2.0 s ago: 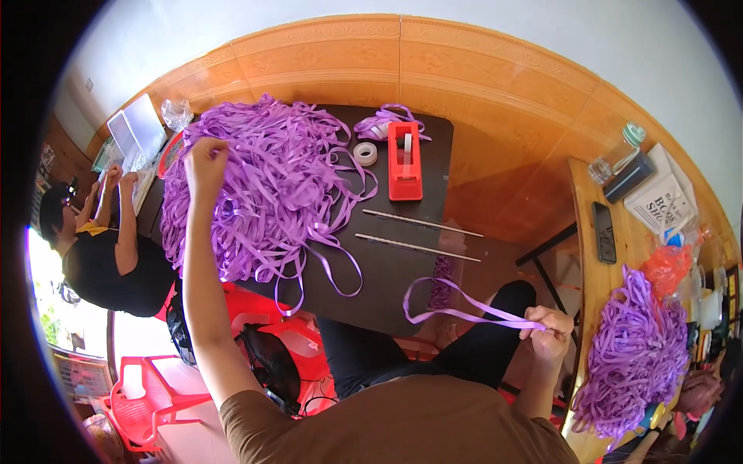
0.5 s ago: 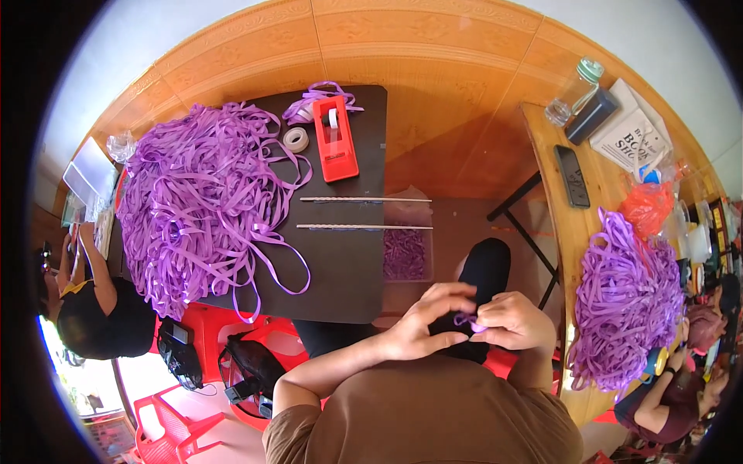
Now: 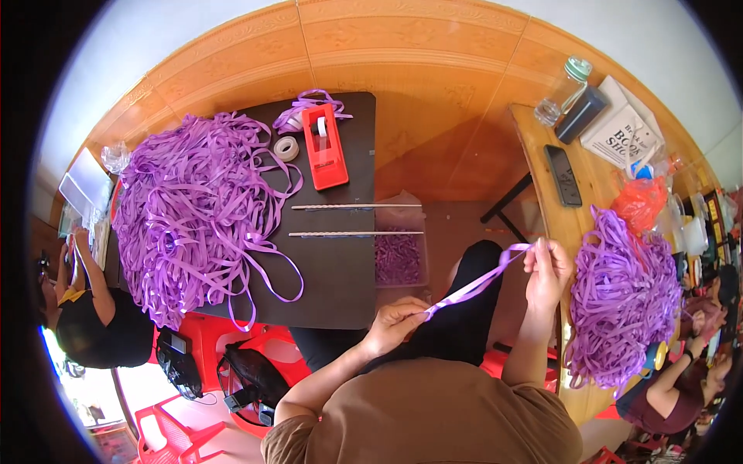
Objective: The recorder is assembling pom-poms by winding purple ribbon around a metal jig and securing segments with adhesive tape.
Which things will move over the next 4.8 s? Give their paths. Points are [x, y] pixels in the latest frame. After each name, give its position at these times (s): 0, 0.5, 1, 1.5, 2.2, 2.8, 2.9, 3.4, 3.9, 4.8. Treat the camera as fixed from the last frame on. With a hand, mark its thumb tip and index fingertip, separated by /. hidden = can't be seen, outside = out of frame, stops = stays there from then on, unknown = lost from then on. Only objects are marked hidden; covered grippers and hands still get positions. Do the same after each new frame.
purple ribbon strip: [476, 285] [430, 297] [444, 287] [455, 286] [440, 306] [456, 293] [443, 317] [407, 279] [407, 280] [418, 275]
left hand: [423, 314]/[430, 315] [436, 284]/[443, 289] [432, 299]/[434, 280] [432, 289]/[438, 290] [434, 304]/[440, 314] [328, 372]/[334, 368] [235, 331]/[250, 337] [186, 307]/[191, 296] [184, 303]/[186, 290] [180, 296]/[181, 285]
right hand: [539, 243]/[535, 249] [450, 303]/[438, 270] [465, 269]/[460, 264] [469, 280]/[465, 263] [447, 306]/[446, 302] [556, 235]/[551, 231] [560, 234]/[556, 231] [564, 242]/[562, 241] [561, 245]/[565, 246] [573, 254]/[573, 252]

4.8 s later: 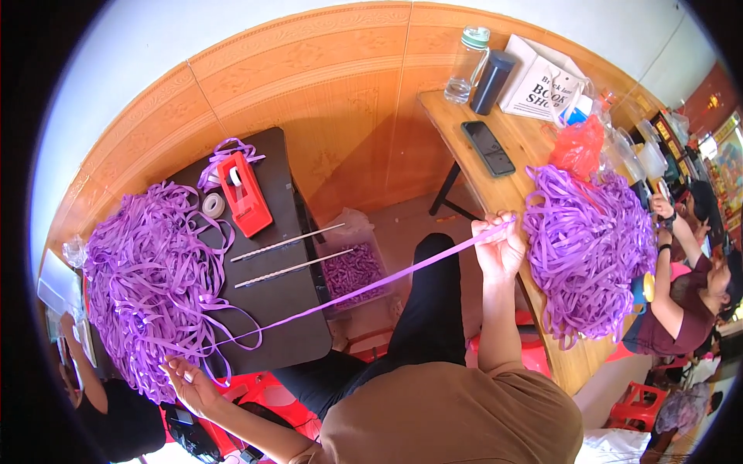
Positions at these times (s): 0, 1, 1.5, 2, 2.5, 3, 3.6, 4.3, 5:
purple ribbon strip: [360, 291] [348, 300] [338, 294] [332, 294] [349, 317] [374, 321] [367, 324] [369, 344] [372, 323]
left hand: [164, 369]/[162, 359] [153, 367]/[153, 360] [170, 348]/[170, 341] [182, 338]/[181, 335] [179, 349]/[181, 332] [328, 322]/[323, 303] [371, 335]/[364, 300] [376, 336]/[366, 310] [372, 331]/[366, 322]
right hand: [516, 223]/[515, 221] [533, 218]/[533, 214] [531, 218]/[532, 213] [535, 219]/[530, 211] [539, 217]/[532, 210] [425, 267]/[419, 256] [372, 321]/[367, 319] [375, 331]/[371, 328] [382, 321]/[374, 317]

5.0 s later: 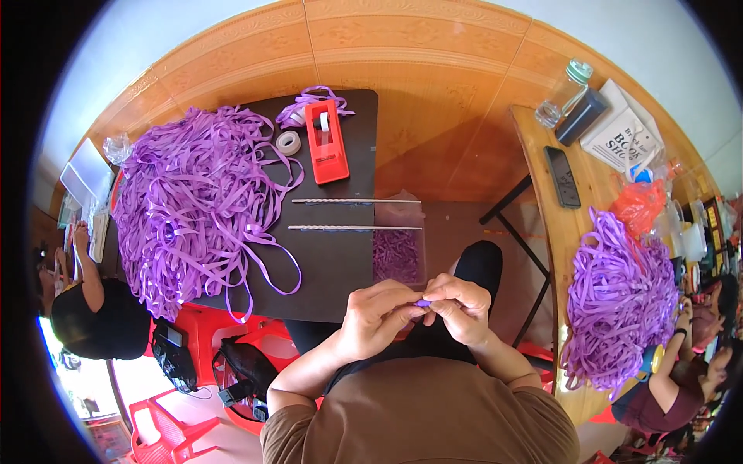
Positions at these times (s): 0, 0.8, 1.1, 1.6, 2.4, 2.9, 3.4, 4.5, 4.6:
purple ribbon strip: [423, 304] [435, 293] [448, 272] [432, 231] [409, 226] [405, 245] [401, 258] [405, 268] [406, 267]
left hand: [419, 311]/[417, 301] [425, 304]/[424, 298] [430, 299]/[437, 288] [427, 272]/[426, 268] [412, 252]/[413, 246] [410, 288]/[412, 289] [399, 308]/[403, 308] stops
right hand: [432, 304]/[427, 298] [457, 280]/[448, 267] [456, 252]/[454, 241] [432, 195]/[433, 180] [393, 202]/[396, 196] [393, 309]/[394, 306] [392, 325]/[388, 325] [409, 329]/[405, 322] [415, 317]/[412, 309]

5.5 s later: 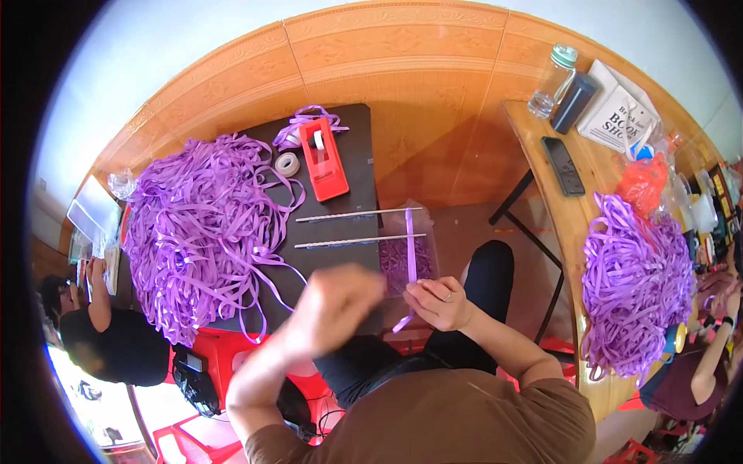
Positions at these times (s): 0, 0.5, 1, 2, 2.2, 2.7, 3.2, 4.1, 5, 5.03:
purple ribbon strip: [411, 261] [405, 257] [403, 258] [402, 262] [404, 256] [394, 235] [397, 203] [399, 231] stops
left hand: [379, 298]/[380, 290] [405, 209]/[401, 209] [397, 215]/[395, 211] [396, 219]/[390, 213] [397, 221]/[393, 215] [364, 223]/[364, 213] [363, 336]/[369, 329] [407, 264]/[390, 246] [401, 245]/[408, 241] [401, 245]/[408, 241]
right hand: [417, 302]/[410, 297] [411, 303]/[405, 296] [411, 304]/[407, 298] [410, 308]/[407, 300] [410, 301]/[408, 292] [406, 201]/[400, 201] [387, 186]/[390, 195] [408, 252]/[404, 254] [411, 287]/[414, 274] [411, 288]/[413, 276]

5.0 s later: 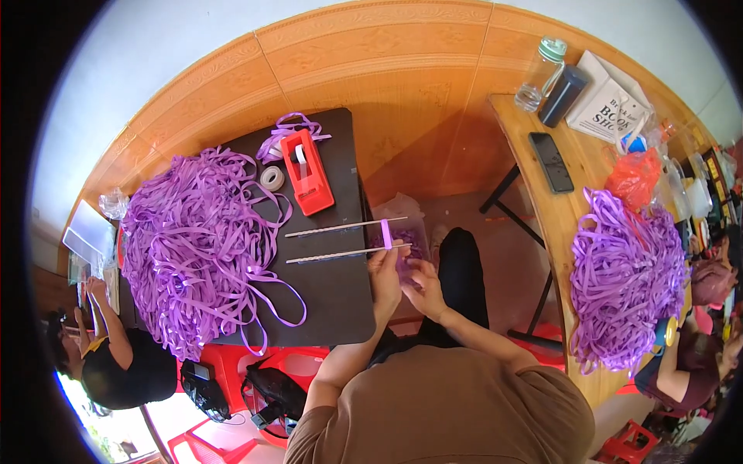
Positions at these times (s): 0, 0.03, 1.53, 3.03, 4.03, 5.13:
purple ribbon strip: [387, 235] [386, 235] [390, 251] [387, 219] [384, 233] [385, 238]
left hand: [391, 248]/[398, 243] [391, 248]/[398, 243] [403, 311]/[409, 319] [391, 250]/[384, 236] [388, 246]/[389, 234] [354, 245]/[395, 246]
right hand: [404, 287]/[406, 275] [404, 288]/[405, 276] [405, 295]/[398, 287] [375, 201]/[382, 204] [394, 258]/[389, 251] [420, 250]/[414, 252]

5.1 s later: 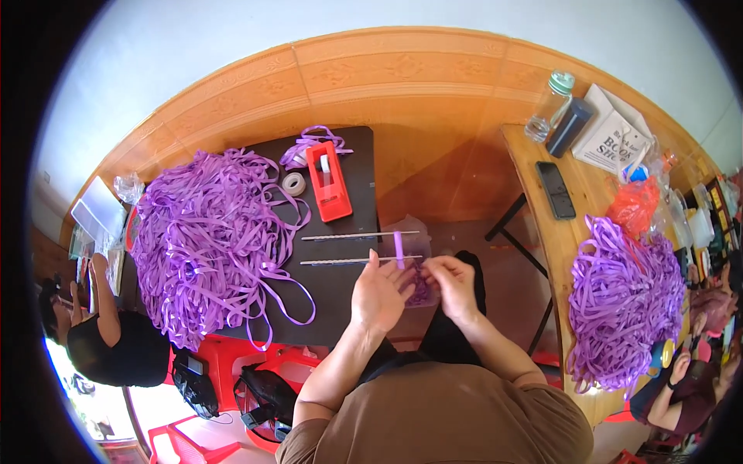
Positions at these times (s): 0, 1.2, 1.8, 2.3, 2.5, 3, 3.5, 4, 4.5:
piece of clear adhesive tape: hidden [332, 174] [336, 189] [341, 198] [345, 204] [395, 228] [405, 240] [404, 242] hidden
left hand: [370, 252]/[408, 259] [381, 253]/[417, 253] [387, 260]/[410, 249] [387, 263]/[409, 252] [383, 259]/[409, 252] stops
right hand: [432, 264]/[426, 266] [331, 175]/[332, 175] [338, 204]/[340, 210] [343, 211]/[347, 216] [345, 209]/[351, 213] [400, 230]/[409, 233] [408, 248]/[419, 248] [406, 248]/[421, 243] [403, 244]/[418, 243]

